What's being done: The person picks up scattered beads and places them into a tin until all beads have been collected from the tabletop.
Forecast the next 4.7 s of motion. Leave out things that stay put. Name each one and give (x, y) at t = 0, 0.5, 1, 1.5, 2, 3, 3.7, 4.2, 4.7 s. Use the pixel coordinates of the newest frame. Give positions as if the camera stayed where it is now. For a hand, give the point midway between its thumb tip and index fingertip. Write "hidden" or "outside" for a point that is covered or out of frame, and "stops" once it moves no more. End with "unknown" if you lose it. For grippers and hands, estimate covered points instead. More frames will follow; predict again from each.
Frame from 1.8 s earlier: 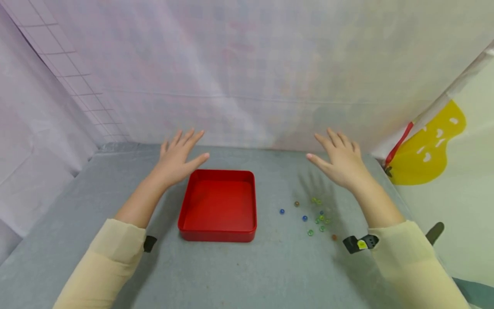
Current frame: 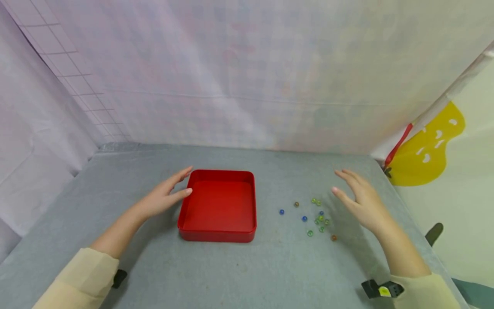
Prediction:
left hand: (201, 179) (199, 189) (198, 196) stops
right hand: (338, 179) (341, 190) (340, 199) (338, 206) (336, 211) (332, 220) stops

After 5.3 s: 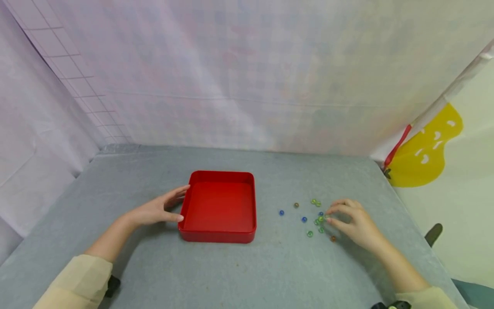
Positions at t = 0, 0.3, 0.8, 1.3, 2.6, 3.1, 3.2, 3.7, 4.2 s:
green glass bead: (325, 217) (322, 212) (315, 207) (304, 203) (279, 199) (268, 200) (267, 200) (256, 204) (248, 206)
right hand: (331, 216) (327, 213) (321, 206) (311, 202) (285, 199) (275, 201) (273, 201) (264, 203) (255, 207)

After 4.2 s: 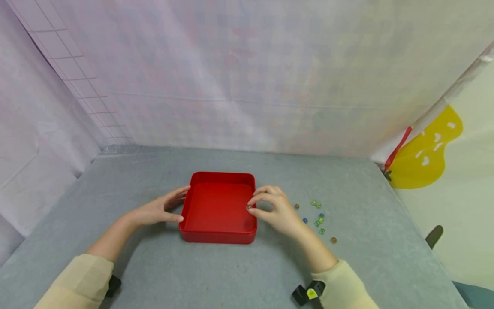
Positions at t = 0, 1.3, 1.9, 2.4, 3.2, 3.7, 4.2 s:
green glass bead: (249, 207) (238, 208) (238, 209) (235, 220) stops
right hand: (256, 207) (246, 209) (245, 210) (245, 209) (246, 208) (256, 208) (265, 206)

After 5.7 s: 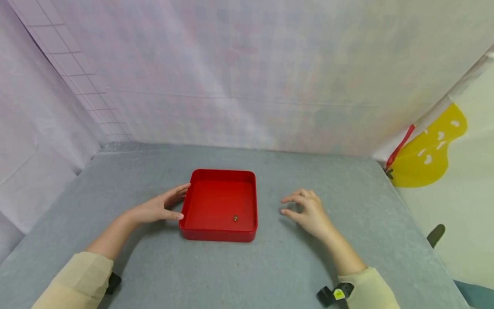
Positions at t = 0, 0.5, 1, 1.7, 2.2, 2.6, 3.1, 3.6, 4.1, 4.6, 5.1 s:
blue glass bead: (282, 212) (282, 212) (282, 212) (283, 211) (283, 212) (283, 211) (281, 210) (280, 208) (278, 205) (276, 203) (272, 199)
right hand: (288, 206) (288, 207) (288, 210) (288, 211) (288, 212) (288, 211) (287, 210) (286, 208) (284, 206) (282, 203) (277, 200)

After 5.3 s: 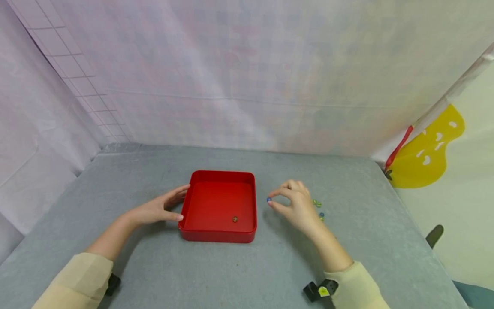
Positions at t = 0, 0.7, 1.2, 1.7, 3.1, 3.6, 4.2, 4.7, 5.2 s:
blue glass bead: (269, 199) (260, 198) (251, 199) (242, 200) (238, 202) (233, 210) stops
right hand: (275, 200) (266, 199) (258, 198) (249, 200) (245, 202) (246, 202) (253, 202) (258, 203) (265, 203)

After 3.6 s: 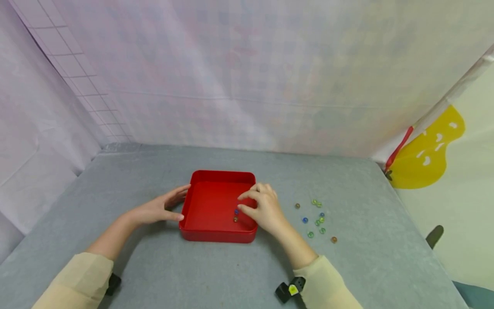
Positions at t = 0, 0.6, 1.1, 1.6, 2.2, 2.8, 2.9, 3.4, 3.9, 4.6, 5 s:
right hand: (246, 202) (253, 202) (259, 203) (266, 203) (276, 203) (288, 204) (290, 204) (300, 201) (303, 200) (303, 204) (302, 206)

